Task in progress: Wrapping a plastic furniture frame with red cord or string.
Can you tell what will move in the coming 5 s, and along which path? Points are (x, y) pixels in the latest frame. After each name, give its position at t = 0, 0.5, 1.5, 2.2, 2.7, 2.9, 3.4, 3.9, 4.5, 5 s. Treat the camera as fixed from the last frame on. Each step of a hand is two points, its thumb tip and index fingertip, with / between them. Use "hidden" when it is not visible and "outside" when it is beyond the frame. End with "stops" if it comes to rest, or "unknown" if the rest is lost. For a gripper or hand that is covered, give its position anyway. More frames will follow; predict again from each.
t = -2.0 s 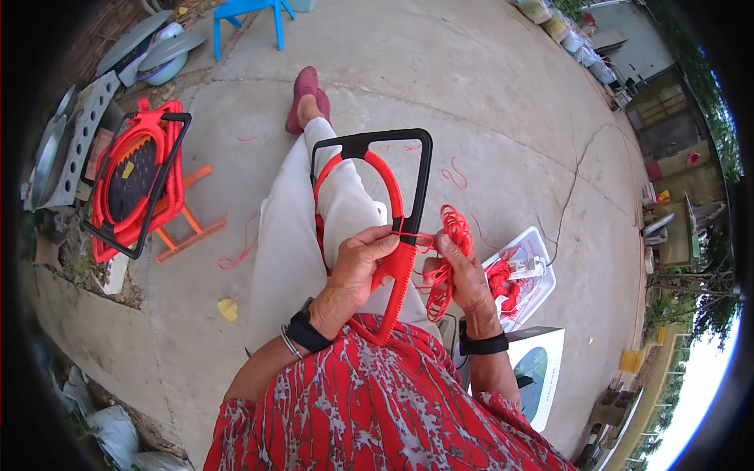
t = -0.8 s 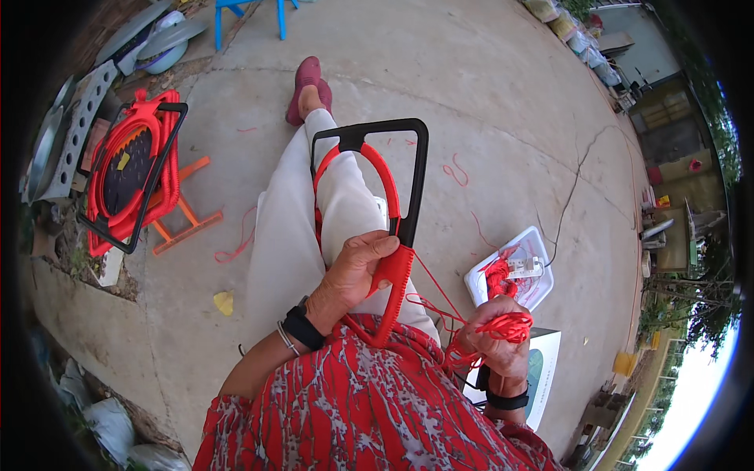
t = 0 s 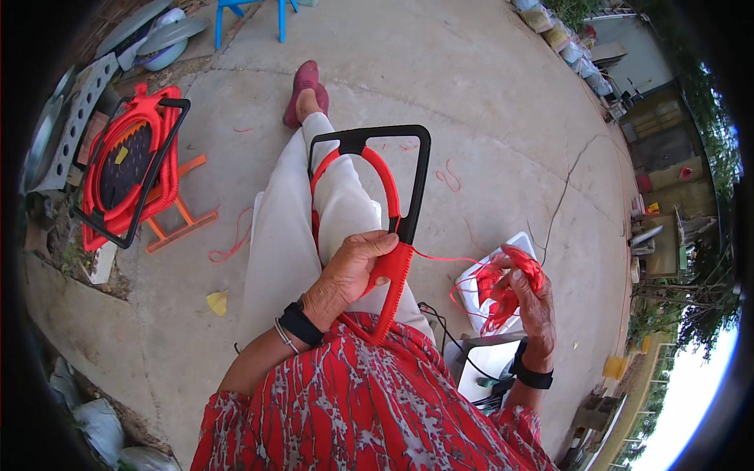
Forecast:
bundle of red cord: (511, 280) (475, 221) (380, 224) (366, 215) (371, 212) (386, 212) (513, 266) (430, 300) (445, 304) (474, 274)
left hand: (393, 233)/(399, 242) (397, 231)/(403, 242) (394, 231)/(401, 232) (394, 234)/(393, 231) (397, 235)/(392, 227) (403, 233)/(397, 223) (391, 230)/(390, 220) (392, 233)/(393, 223) (386, 231)/(400, 237) (393, 229)/(399, 238)
right hand: (515, 267)/(507, 250) (477, 240)/(483, 224) (413, 226)/(402, 227) (372, 217)/(376, 197) (366, 189)/(370, 183) (381, 171)/(383, 170) (501, 265)/(506, 248) (409, 259)/(403, 247) (440, 278)/(439, 294) (474, 234)/(465, 236)

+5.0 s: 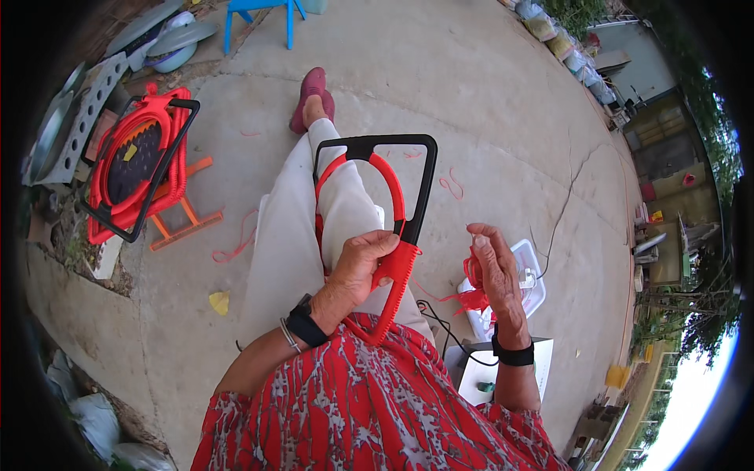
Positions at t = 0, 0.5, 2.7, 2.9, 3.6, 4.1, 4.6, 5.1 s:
black plastic frame partly wrapped in red: (406, 231) (397, 225) (393, 227) (391, 228) (392, 231) (397, 232) (396, 230) (403, 229)
bundle of red cord: (475, 278) (373, 231) (390, 195) (417, 189) (383, 202) (390, 217) (370, 210) (453, 235)
left hand: (395, 232)/(401, 241) (388, 230)/(389, 234) (382, 237)/(387, 233) (382, 240)/(382, 234) (386, 236)/(389, 229) (386, 235)/(392, 231) stops
right hand: (475, 237)/(466, 240) (368, 238)/(370, 188) (411, 219)/(413, 192) (378, 212)/(377, 206) (432, 188)/(432, 185) (442, 231)/(442, 220) (401, 230)/(394, 239) (466, 243)/(462, 234)

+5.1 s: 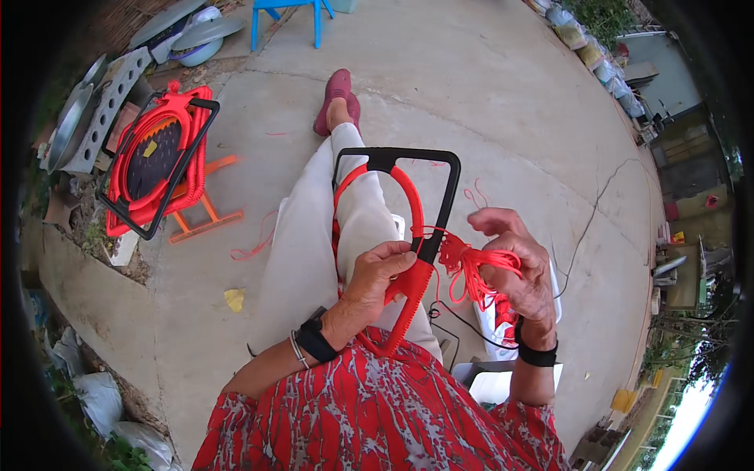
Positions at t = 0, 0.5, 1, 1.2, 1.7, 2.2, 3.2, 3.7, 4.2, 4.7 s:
bundle of red cord: (474, 261) (621, 307) (470, 284) (479, 287) (469, 315) (484, 305) (470, 237) (412, 238) (393, 237) (392, 238)
right hand: (485, 270)/(482, 260) (642, 303)/(637, 275) (461, 265)/(464, 265) (459, 278)/(465, 274) (433, 319)/(451, 300) (461, 303)/(470, 291) (465, 228)/(463, 222) (419, 231)/(410, 228) (448, 270)/(440, 265) (459, 220)/(452, 219)

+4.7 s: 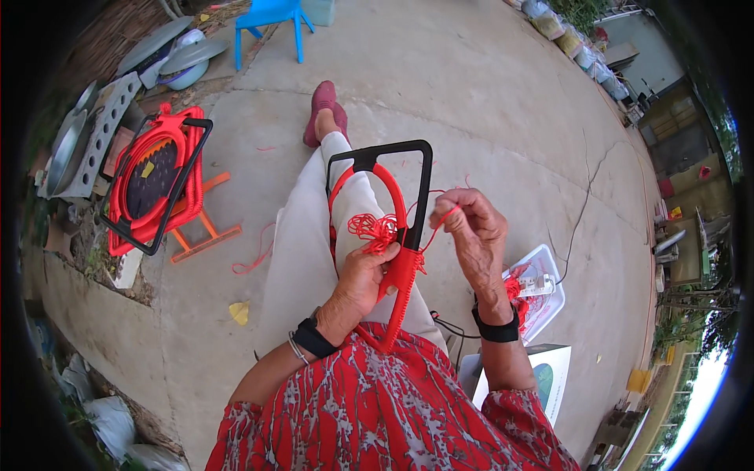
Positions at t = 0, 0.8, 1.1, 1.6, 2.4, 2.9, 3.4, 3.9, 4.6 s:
bundle of red cord: (379, 232) (389, 222) (450, 264) (430, 250) (504, 329) (499, 300) (388, 231) (391, 227) (407, 224)
left hand: (395, 242)/(402, 242) (398, 244)/(397, 236) (400, 245)/(399, 240) (404, 245)/(408, 227) (394, 241)/(407, 239) (397, 241)/(402, 247) stops
right hand: (440, 206)/(435, 207) (401, 199)/(403, 198) (443, 247)/(443, 235) (432, 231)/(425, 228) (500, 318)/(513, 325) (493, 284)/(489, 285) (388, 247)/(393, 199) (417, 230)/(417, 217) (431, 220)/(420, 216)

